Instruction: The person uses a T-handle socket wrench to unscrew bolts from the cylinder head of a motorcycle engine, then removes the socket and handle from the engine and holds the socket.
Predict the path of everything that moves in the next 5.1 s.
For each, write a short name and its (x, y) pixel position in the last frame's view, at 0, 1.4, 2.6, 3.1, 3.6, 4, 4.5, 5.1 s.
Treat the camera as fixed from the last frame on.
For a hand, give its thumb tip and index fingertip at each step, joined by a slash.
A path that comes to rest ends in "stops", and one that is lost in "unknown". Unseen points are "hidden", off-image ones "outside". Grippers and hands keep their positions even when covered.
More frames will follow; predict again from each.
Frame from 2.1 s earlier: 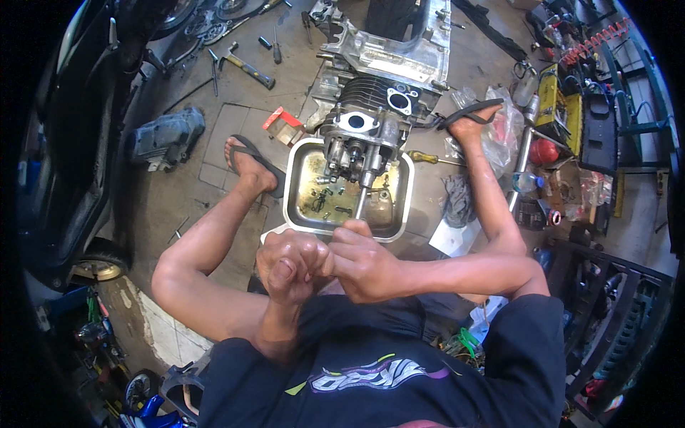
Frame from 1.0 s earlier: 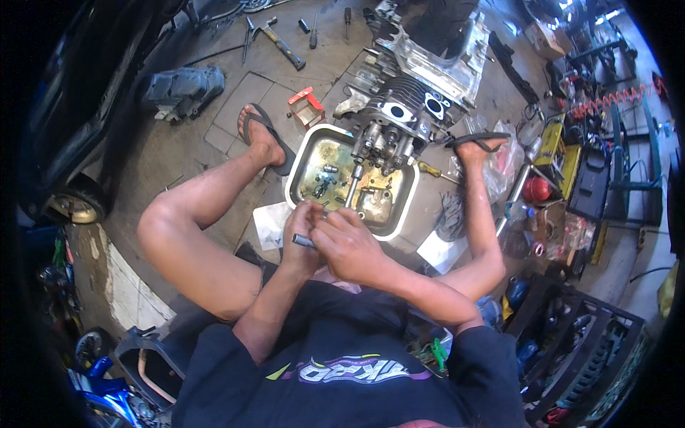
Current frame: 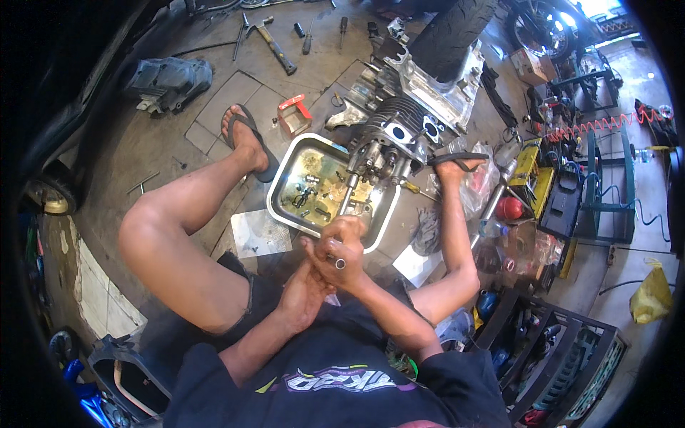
T-handle socket wrench: (344, 209) (332, 216) (330, 211) (327, 211) (332, 207) (339, 204) (343, 206) (339, 213)
left hand: (304, 255)/(325, 253) (288, 237)/(302, 238) (311, 248)/(337, 247) (303, 238)/(316, 244) (311, 242)/(320, 229) (313, 253)/(330, 231) (308, 243)/(323, 229) (259, 191)/(278, 218)
right hand: (303, 244)/(321, 251) (330, 199)/(317, 206) (328, 191)/(318, 199) (327, 191)/(316, 196) (319, 211)/(318, 217) (298, 262)/(302, 242) (333, 262)/(335, 254) (331, 252)/(325, 242)

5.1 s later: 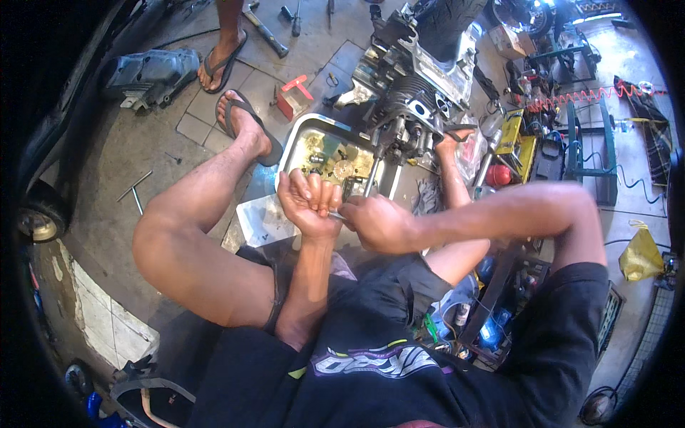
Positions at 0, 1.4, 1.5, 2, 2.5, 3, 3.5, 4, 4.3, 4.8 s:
T-handle socket wrench: (368, 188) (359, 186) (358, 186) (358, 190) (363, 190) (365, 188) (360, 187) stops
left hand: (285, 174)/(309, 199) (334, 205)/(354, 210) (335, 206)/(355, 211) (269, 175)/(292, 170) (280, 162)/(302, 199) (375, 182)/(335, 210) (393, 212)/(364, 223) (409, 232)/(388, 229) (419, 242)/(400, 236) (421, 246)/(399, 240)
right hand: (360, 228)/(353, 219) (342, 221)/(339, 213) (342, 219)/(340, 213) (341, 218)/(337, 206) (338, 229)/(335, 218) (324, 228)/(325, 217) (319, 233)/(317, 224) (316, 246)/(313, 232) (314, 250)/(313, 236) (313, 252)/(309, 235)

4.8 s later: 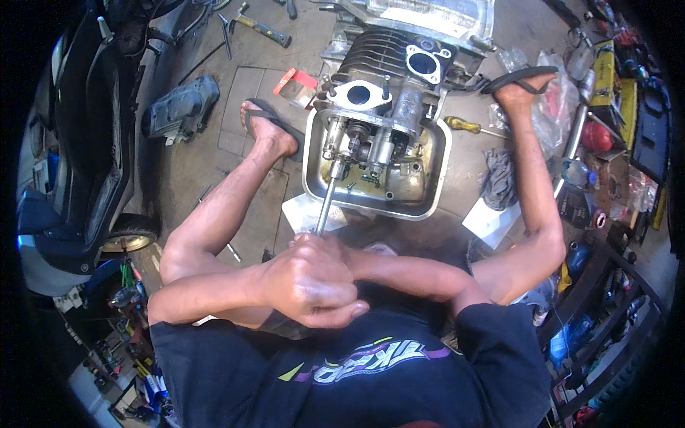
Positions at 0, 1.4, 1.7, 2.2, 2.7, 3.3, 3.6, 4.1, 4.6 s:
T-handle socket wrench: (323, 214) (363, 231) (355, 230) (348, 244) (317, 219) (312, 210) (291, 221) (298, 214) (307, 216)
left hand: (359, 311)/(321, 302) (236, 236)/(272, 268) (217, 258)/(261, 280) (220, 259)/(258, 284) (210, 221)/(239, 248) (206, 216)/(238, 241) (228, 265)/(252, 268) (283, 288)/(269, 282) (334, 331)/(295, 320)
right hand: (298, 274)/(288, 261) (341, 284)/(340, 270) (332, 281)/(328, 270) (332, 286)/(327, 275) (321, 277)/(312, 254) (320, 263)/(303, 247) (295, 253)/(279, 242) (289, 254)/(270, 239) (295, 267)/(282, 258)

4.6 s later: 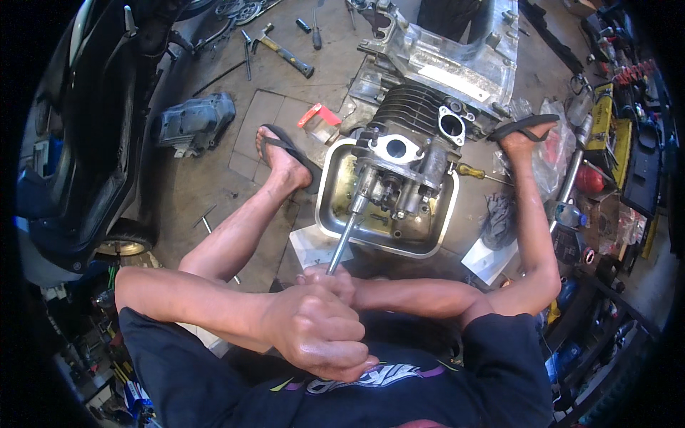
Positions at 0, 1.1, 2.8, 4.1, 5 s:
T-handle socket wrench: (338, 253) (360, 285) (372, 260) (395, 284) (402, 268)
left hand: (371, 356)/(336, 348) (305, 318)/(303, 328) (323, 285)/(307, 297) (394, 233)/(387, 220) (418, 196)/(349, 169)
right hand: (313, 297)/(304, 288) (338, 312)/(330, 297) (341, 295)/(337, 285) (390, 292)/(394, 292) (396, 277)/(399, 275)

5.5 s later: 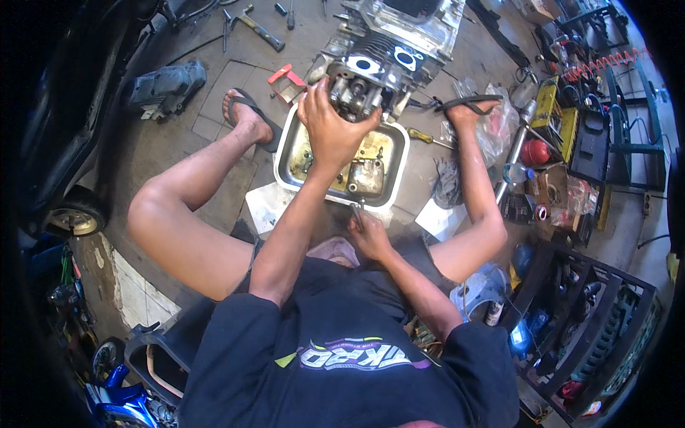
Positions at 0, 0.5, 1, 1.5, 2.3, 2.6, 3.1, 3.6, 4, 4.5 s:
T-handle socket wrench: (358, 217) (342, 232) (370, 181) (380, 155) (391, 168) (381, 168) (385, 155) (369, 147) (370, 143) (384, 152)
left hand: (376, 112)/(326, 79) (365, 151)/(341, 135) (352, 150)/(356, 150) (378, 131)/(389, 126) (359, 176)/(370, 172) (364, 179)/(375, 177) (371, 176)/(386, 173) (356, 161)/(368, 153) (324, 139)/(328, 135) (394, 132)/(390, 112)
right hand: (353, 224)/(356, 224) (341, 232)/(346, 227) (374, 211)/(377, 203) (365, 188)/(368, 175) (412, 169)/(404, 151) (388, 168)/(386, 154) (389, 161)/(395, 154) (374, 158)/(373, 141) (373, 146)/(376, 137) (373, 152)/(379, 139)

